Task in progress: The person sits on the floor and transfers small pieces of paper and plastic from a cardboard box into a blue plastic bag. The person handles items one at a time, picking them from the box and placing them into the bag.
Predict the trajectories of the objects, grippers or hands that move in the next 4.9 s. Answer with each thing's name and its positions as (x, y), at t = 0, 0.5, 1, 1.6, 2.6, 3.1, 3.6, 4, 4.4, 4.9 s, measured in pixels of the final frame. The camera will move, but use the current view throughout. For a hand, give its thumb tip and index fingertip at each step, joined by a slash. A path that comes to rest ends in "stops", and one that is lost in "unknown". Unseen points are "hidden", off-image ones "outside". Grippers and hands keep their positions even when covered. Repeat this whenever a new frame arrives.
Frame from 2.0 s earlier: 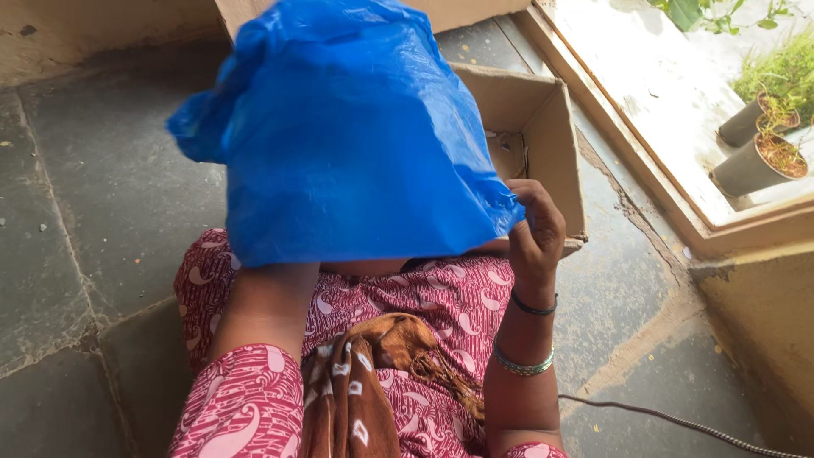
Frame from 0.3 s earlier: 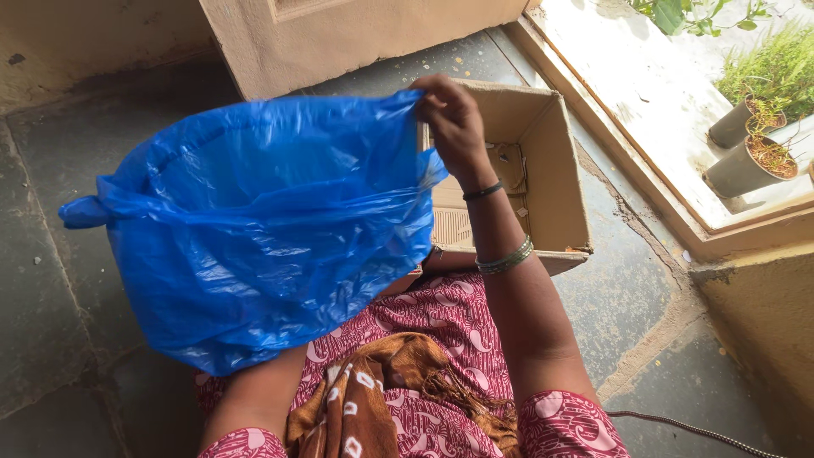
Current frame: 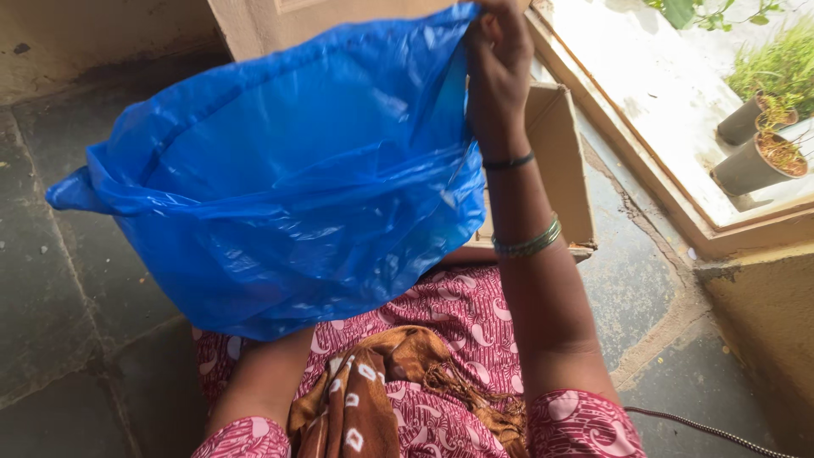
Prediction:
blue plastic bag: (293, 184) (341, 144) (463, 92) (538, 116) (489, 120) (487, 137) (526, 162) (516, 167) (505, 185) (496, 167)
right hand: (469, 21)/(467, 4) (554, 85)/(549, 72) (629, 163)/(631, 154) (608, 162)/(666, 150) (579, 197)/(559, 184) (566, 211)/(588, 195) (609, 243)/(608, 235) (573, 227)/(580, 215) (610, 149)/(606, 151) (576, 124)/(579, 123)

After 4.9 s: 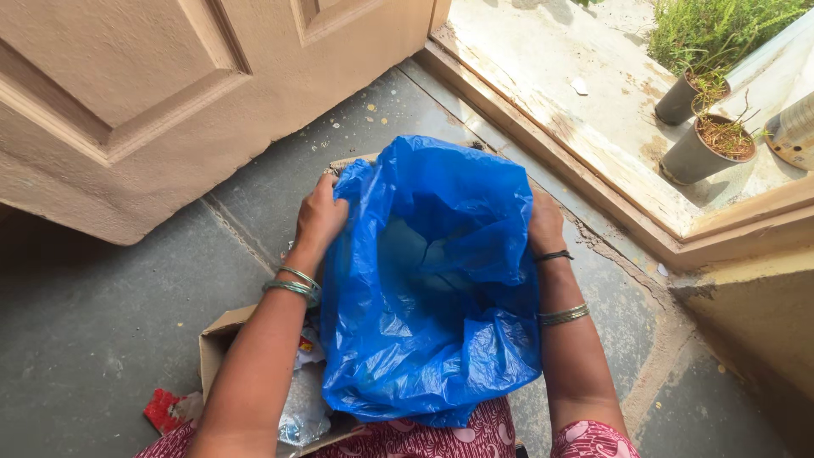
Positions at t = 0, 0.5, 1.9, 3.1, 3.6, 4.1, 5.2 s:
blue plastic bag: (430, 280) (435, 268) (419, 267) (475, 254) (467, 287) (455, 267) (456, 257)
left hand: (348, 203)/(341, 190) (336, 167)/(328, 163) (321, 178)/(323, 177) (373, 363)/(377, 334) (382, 401)/(385, 402) (395, 425)/(393, 425) (388, 382)/(381, 387)
right hand: (513, 203)/(517, 197) (510, 188)/(499, 167) (479, 141)/(476, 144) (465, 390)/(474, 380) (453, 413)/(450, 398) (436, 386)/(437, 382) (519, 344)/(524, 338)

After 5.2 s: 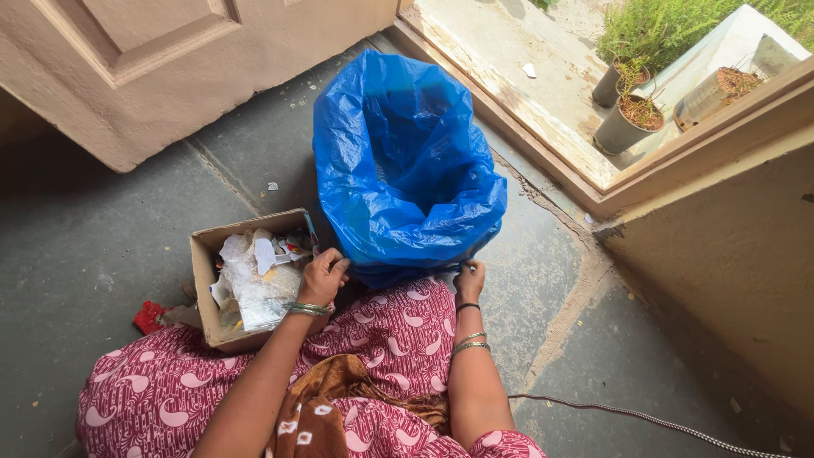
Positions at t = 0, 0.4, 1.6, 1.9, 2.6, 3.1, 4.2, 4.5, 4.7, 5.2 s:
left hand: (350, 260)/(344, 266) (360, 279)/(346, 269) (358, 272)/(354, 280) (360, 266)/(344, 262) (363, 256)/(344, 242) (353, 255)/(345, 253) (346, 260)/(343, 275) (353, 280)/(346, 281) (351, 279)/(340, 274) (377, 273)/(384, 241)
right hand: (463, 250)/(469, 248) (429, 273)/(446, 255) (383, 282)/(387, 287) (374, 285)/(381, 284) (376, 283)/(383, 284) (376, 284)/(382, 286) (376, 284)/(383, 285) (374, 293)/(381, 296) (379, 290)/(384, 290) (388, 201)/(386, 175)

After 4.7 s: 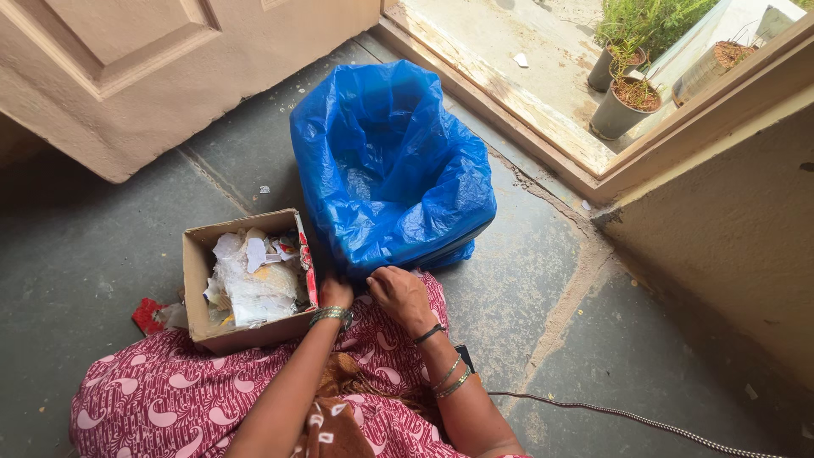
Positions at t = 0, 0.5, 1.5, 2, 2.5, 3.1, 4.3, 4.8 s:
blue plastic bag: (392, 168) (392, 159) (391, 182) (395, 195) (377, 185) (376, 197) stops
bubble wrap piece: (258, 293) (258, 293) (258, 293) (258, 293) (258, 293) (258, 293) (229, 289) (319, 228)
left hand: (344, 272)/(334, 268) (368, 264)/(375, 232) (359, 279)/(362, 275) (213, 284)/(196, 262) (192, 305)/(185, 280) (204, 306)/(203, 295) (196, 295)/(184, 289) (190, 276)/(187, 271)
right hand: (370, 280)/(375, 280) (378, 194)/(376, 168) (374, 275)/(371, 261) (345, 311)/(351, 270) (341, 290)/(333, 282) (314, 310)/(312, 299) (286, 321)/(281, 295) (345, 238)/(347, 220)

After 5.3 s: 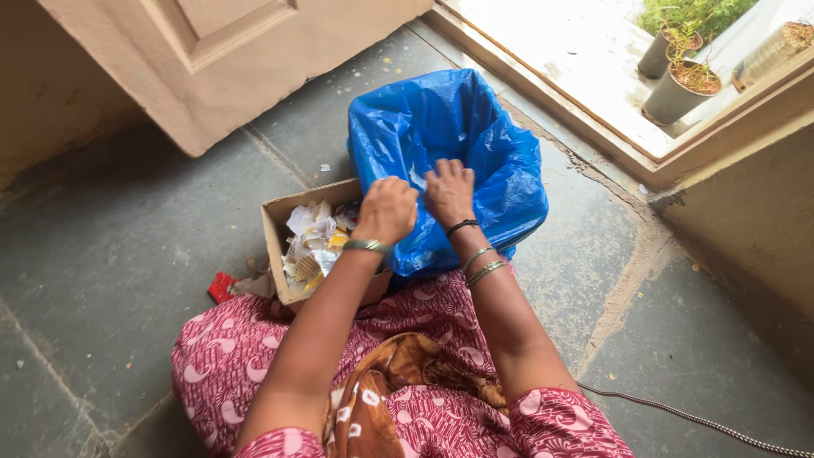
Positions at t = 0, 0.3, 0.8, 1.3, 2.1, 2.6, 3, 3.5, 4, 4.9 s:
bubble wrap piece: (426, 201) (452, 193) (425, 220) stops
clear plastic pouch: hidden hidden hidden (346, 261) (318, 211) (339, 205) (436, 157) (426, 205) (426, 205) hidden
small silvery wrapper: hidden hidden hidden hidden (337, 230) (332, 231) (331, 226) (324, 228) (450, 197) hidden
clear zip bag with blue strip: hidden hidden hidden hidden hidden hidden hidden hidden (308, 272) (413, 195)
left hand: (411, 203)/(410, 198) (404, 219)/(403, 196) (397, 177)/(393, 166) (339, 255)/(332, 245) (307, 239)/(304, 237) (318, 234)/(296, 211) (303, 232)/(301, 225) (300, 233)/(297, 226) (311, 264)/(315, 262) (323, 238)/(322, 234)
right hand: (431, 189)/(432, 181) (456, 233)/(470, 224) (441, 173)/(446, 178) (398, 284)/(393, 277) (373, 255)/(380, 233) (363, 220)/(364, 213) (458, 166)/(468, 149) (351, 228)/(344, 214) (459, 195)/(461, 187) (462, 192)/(483, 167)

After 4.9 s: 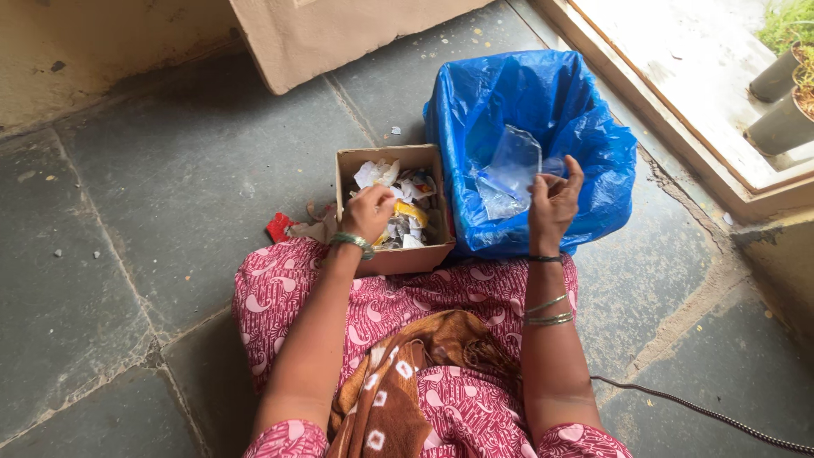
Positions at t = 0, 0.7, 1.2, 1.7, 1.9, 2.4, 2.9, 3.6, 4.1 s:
clear zip bag with blue strip: (511, 165) (517, 185) (517, 185) (517, 185) (517, 185) (517, 185) (517, 185) hidden hidden
yellow and white wrapper: (408, 212) (428, 198) (390, 189) (506, 165) (510, 191) (489, 185) stops
crumpled clear plastic film: hidden hidden hidden hidden (383, 211) (391, 205) (426, 170) (508, 156) (508, 156)
left hand: (391, 199)/(390, 194) (422, 198)/(419, 194) (365, 187)/(366, 181) (390, 206)/(387, 202) (393, 225)/(393, 219) (355, 196)/(357, 188) (354, 188)/(348, 177) (419, 216)/(424, 202) (401, 182)/(405, 180)
right hand: (539, 179)/(568, 157) (528, 193)/(540, 179) (480, 202)/(481, 185) (522, 188)/(526, 171) (529, 194)/(533, 179) (430, 221)/(427, 205) (465, 186)/(466, 175) (517, 195)/(523, 181) (518, 195)/(518, 190)

